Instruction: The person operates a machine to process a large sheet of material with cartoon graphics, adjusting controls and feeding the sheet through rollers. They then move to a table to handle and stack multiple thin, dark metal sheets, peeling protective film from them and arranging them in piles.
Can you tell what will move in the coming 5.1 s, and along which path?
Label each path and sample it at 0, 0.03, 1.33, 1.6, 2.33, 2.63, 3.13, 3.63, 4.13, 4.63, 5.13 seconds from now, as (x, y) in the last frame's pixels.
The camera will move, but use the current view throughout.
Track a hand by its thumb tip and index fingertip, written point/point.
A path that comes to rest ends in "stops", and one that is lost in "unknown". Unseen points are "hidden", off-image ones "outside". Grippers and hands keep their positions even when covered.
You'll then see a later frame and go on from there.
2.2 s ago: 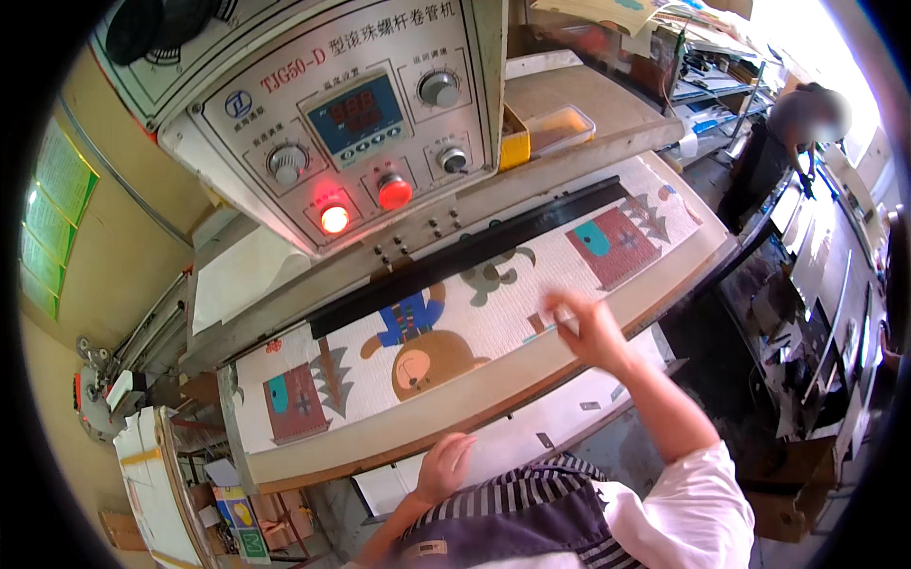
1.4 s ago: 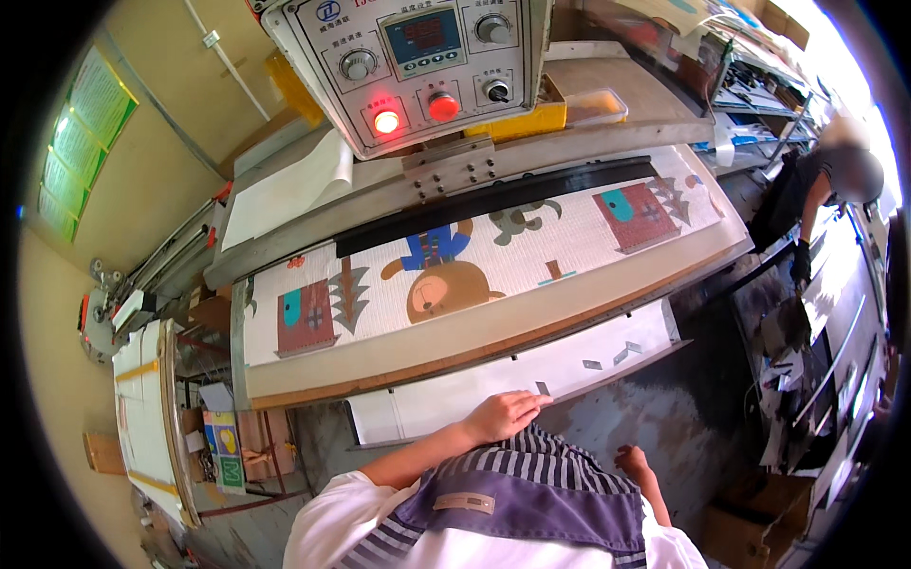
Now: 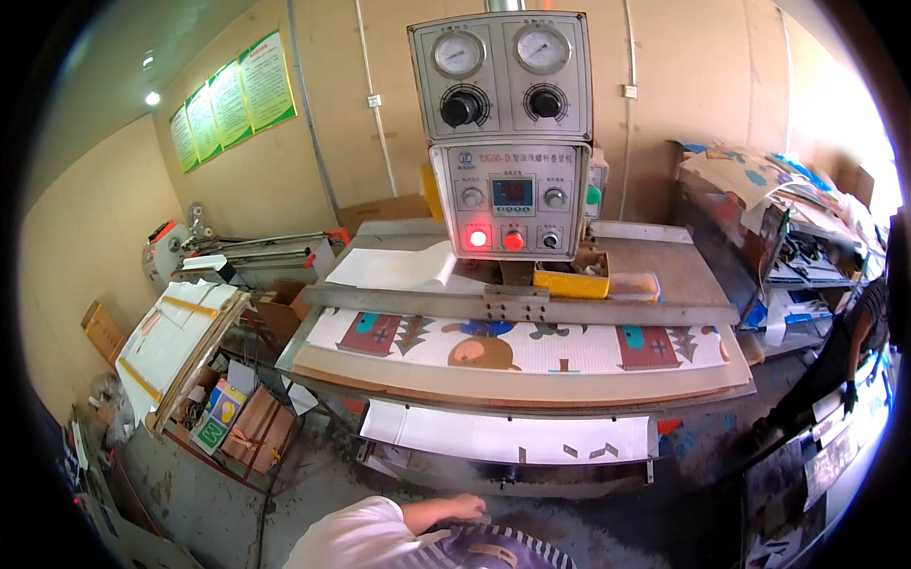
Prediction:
left hand: (479, 517)/(482, 511) (479, 518)/(482, 511) (600, 527)/(607, 525) (647, 542)/(653, 539) (705, 548)/(706, 551) (718, 524)/(719, 529) (724, 515)/(726, 519) (747, 485)/(750, 482) (759, 433)/(761, 423) (742, 433)/(740, 422) (740, 442)/(736, 425)

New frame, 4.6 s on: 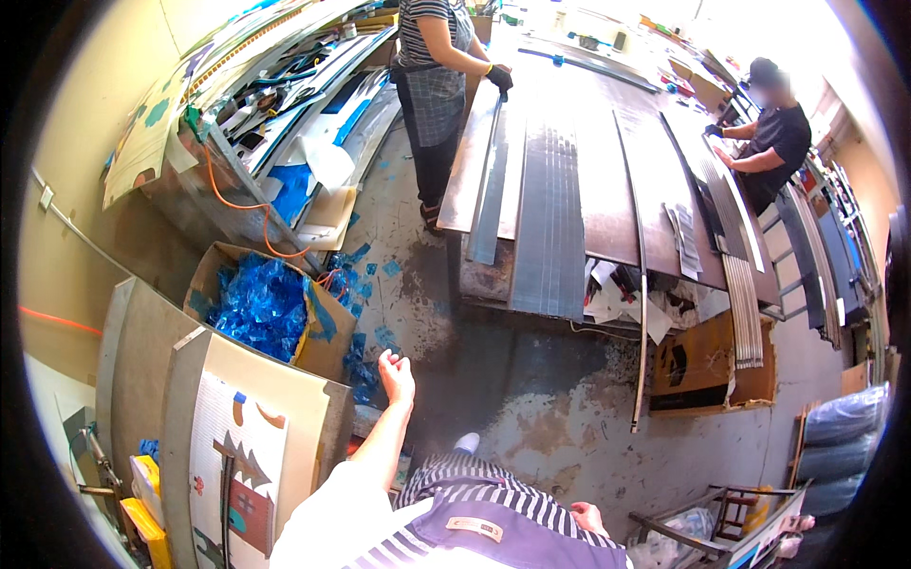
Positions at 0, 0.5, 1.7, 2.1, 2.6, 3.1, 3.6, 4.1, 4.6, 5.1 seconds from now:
metal rod with flat dark sheet: (490, 181) (490, 181) (536, 272) (573, 326) (588, 453) (495, 556) outside outside (215, 551) (210, 532)
left hand: (406, 359)/(390, 351) (415, 369)/(390, 360) (539, 392)/(540, 398) (550, 433)/(552, 424) (543, 385)/(553, 373) outside outside unknown
right hand: (569, 515)/(573, 506) (570, 512)/(572, 506) (555, 359)/(577, 330) (592, 470)/(602, 450) outside (732, 510)/(734, 506) outside outside (212, 504)/(212, 502) (240, 546)/(228, 531)

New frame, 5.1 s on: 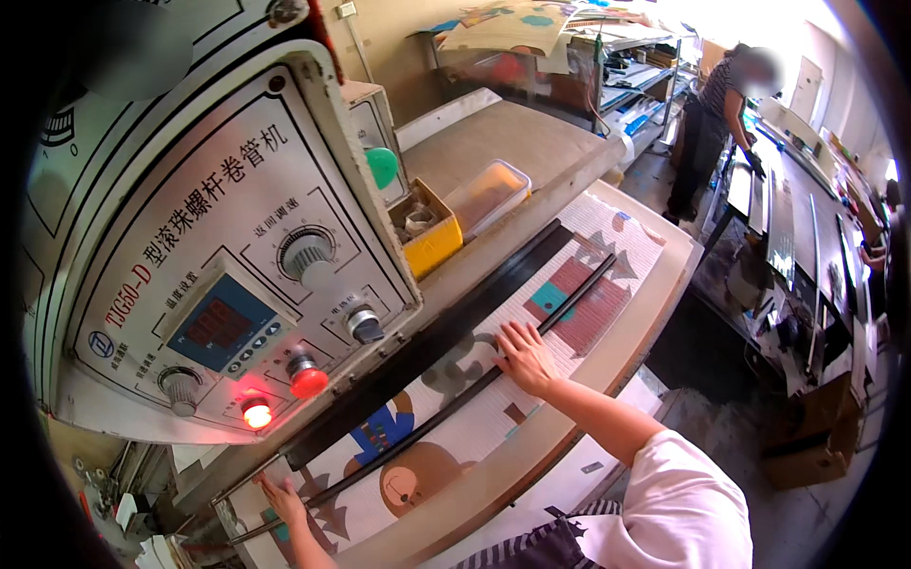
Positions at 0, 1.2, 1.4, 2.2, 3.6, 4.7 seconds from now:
metal rod with rolled dark sheet: (448, 407) (454, 438) (464, 426) (656, 433) (807, 297) (811, 284)
left hand: (281, 483)/(259, 481) (302, 540)/(298, 531) (297, 541)/(297, 534) outside (784, 357)/(783, 352) (741, 374)/(737, 369)
right hand: (494, 358)/(495, 335) (525, 455)/(506, 434) (504, 489)/(493, 473) (643, 435)/(634, 442) (784, 347)/(790, 339) (738, 459)/(746, 450)

